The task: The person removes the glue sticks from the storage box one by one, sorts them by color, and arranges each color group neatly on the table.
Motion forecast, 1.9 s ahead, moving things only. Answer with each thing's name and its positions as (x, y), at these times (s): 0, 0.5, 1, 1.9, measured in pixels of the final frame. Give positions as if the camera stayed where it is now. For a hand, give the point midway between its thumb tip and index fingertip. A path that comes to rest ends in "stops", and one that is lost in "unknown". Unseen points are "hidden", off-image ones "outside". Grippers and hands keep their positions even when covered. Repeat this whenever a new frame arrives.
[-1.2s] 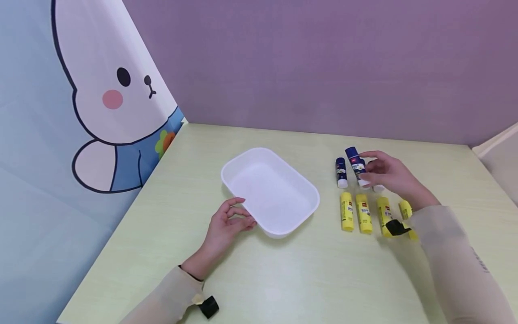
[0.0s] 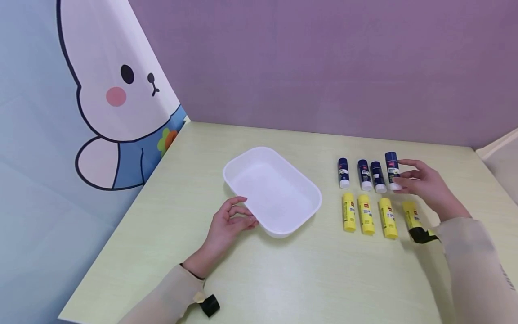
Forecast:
blue glue stick: (393, 171) (398, 176) (397, 182) hidden
right hand: (395, 170) (401, 175) (399, 180) unknown

